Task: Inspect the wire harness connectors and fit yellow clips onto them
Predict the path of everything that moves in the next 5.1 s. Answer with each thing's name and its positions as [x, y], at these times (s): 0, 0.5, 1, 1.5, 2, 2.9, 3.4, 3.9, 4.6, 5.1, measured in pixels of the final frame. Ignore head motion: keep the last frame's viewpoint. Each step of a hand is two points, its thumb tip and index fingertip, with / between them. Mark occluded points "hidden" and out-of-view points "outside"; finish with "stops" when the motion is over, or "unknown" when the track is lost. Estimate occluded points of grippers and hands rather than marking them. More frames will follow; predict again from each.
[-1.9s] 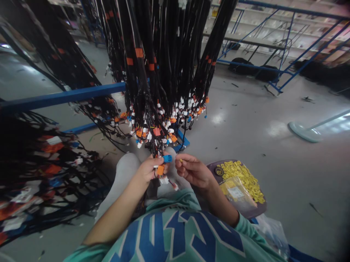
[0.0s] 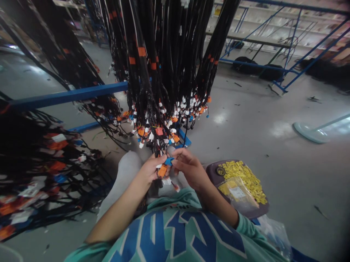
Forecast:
black wire harness with coloured connectors: [159, 148] [159, 148] [157, 141] [158, 143] [166, 140] [171, 135] [168, 139] [166, 142] [163, 145] [164, 146]
small yellow clip: hidden hidden hidden hidden hidden hidden hidden [216, 163] [188, 159] [186, 158]
left hand: [168, 157]/[169, 158] [172, 157]/[167, 157] [170, 142]/[170, 147] [172, 148]/[172, 146] [175, 142]/[177, 145] [170, 146]/[177, 146] [177, 144]/[177, 147] unknown
right hand: [173, 161]/[173, 157] [172, 160]/[173, 159] [168, 160]/[168, 154] [190, 156]/[187, 147] [251, 211]/[248, 212] [239, 195]/[239, 196] [261, 203]/[262, 211] [218, 165]/[217, 163] [187, 162]/[187, 163] [186, 160]/[187, 161]

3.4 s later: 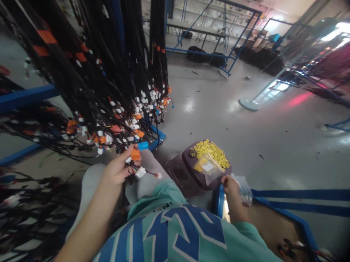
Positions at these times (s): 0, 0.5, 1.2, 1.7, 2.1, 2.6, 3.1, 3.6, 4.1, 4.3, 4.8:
black wire harness with coloured connectors: [125, 143] [123, 146] [120, 151] [118, 151] [118, 151] [118, 151] [119, 153] [114, 154] [107, 158] [104, 154] [96, 148]
small yellow clip: hidden [176, 151] [145, 158] [143, 157] hidden hidden hidden hidden hidden hidden hidden
right hand: [224, 170]/[226, 176] [177, 153]/[177, 151] [145, 160]/[145, 161] [142, 160]/[146, 159] [142, 160]/[143, 156] [140, 157]/[143, 156] [142, 143]/[140, 142] [109, 147]/[108, 151] [95, 141]/[93, 145] [92, 135]/[87, 143] [81, 128]/[83, 143]

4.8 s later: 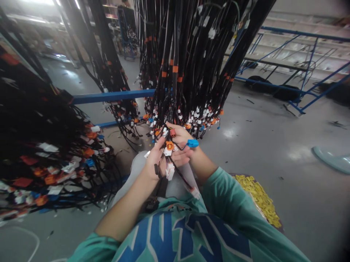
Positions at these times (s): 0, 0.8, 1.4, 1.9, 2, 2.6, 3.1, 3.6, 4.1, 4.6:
black wire harness with coloured connectors: [169, 135] [168, 142] [166, 138] [166, 136] [165, 136] [164, 139] [159, 140] stops
left hand: [164, 139]/[187, 141] [157, 144]/[183, 150] [155, 137]/[176, 137] [153, 136]/[172, 129] [153, 135]/[173, 129] [155, 145]/[173, 147] [143, 156]/[151, 157] [145, 157]/[152, 156] [156, 157]/[161, 160] [166, 162]/[164, 157]
right hand: [165, 119]/[162, 129] [168, 125]/[160, 129] [169, 121]/[158, 128] [167, 122]/[157, 127] [167, 122]/[157, 127] [168, 122]/[163, 127] [164, 129]/[163, 131] [166, 146]/[162, 144] [168, 144]/[167, 141] [160, 162]/[153, 151]

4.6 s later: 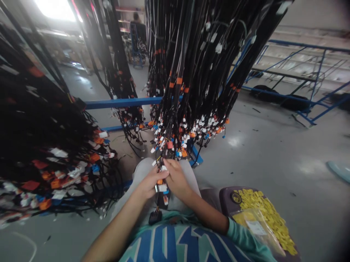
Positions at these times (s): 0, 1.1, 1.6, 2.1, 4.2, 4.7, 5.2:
black wire harness with coloured connectors: [166, 150] [144, 151] [133, 140] [133, 143] hidden outside hidden
left hand: [171, 173]/[169, 167] outside/[144, 232] unknown
right hand: [165, 171]/[158, 159] [144, 137]/[142, 124] [124, 146]/[133, 141] [137, 143]/[138, 147] [178, 174]/[175, 172] stops

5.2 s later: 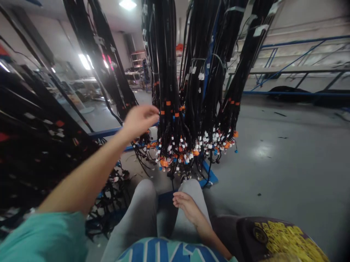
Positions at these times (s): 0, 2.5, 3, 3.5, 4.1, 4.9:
black wire harness with large orange and blue connectors: hidden [154, 138] [150, 147] [157, 156] [155, 157] [160, 156]
right hand: [175, 199]/[174, 195] [184, 150]/[183, 146] [186, 155]/[184, 163] [189, 149]/[188, 157] [168, 187]/[162, 185] [178, 182]/[181, 187]

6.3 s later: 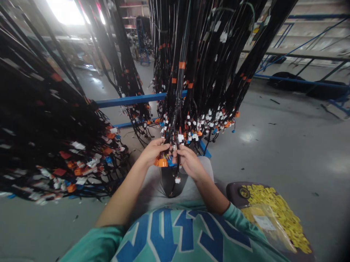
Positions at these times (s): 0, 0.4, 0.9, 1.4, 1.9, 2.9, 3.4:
black wire harness with large orange and blue connectors: [176, 124] [174, 125] [175, 125] [174, 124] [166, 118] stops
left hand: [173, 146]/[170, 147] [171, 161]/[171, 160] [170, 142]/[172, 144] [166, 142]/[170, 145] [149, 150]/[150, 154] [149, 147]/[152, 148] [145, 146]/[155, 148]

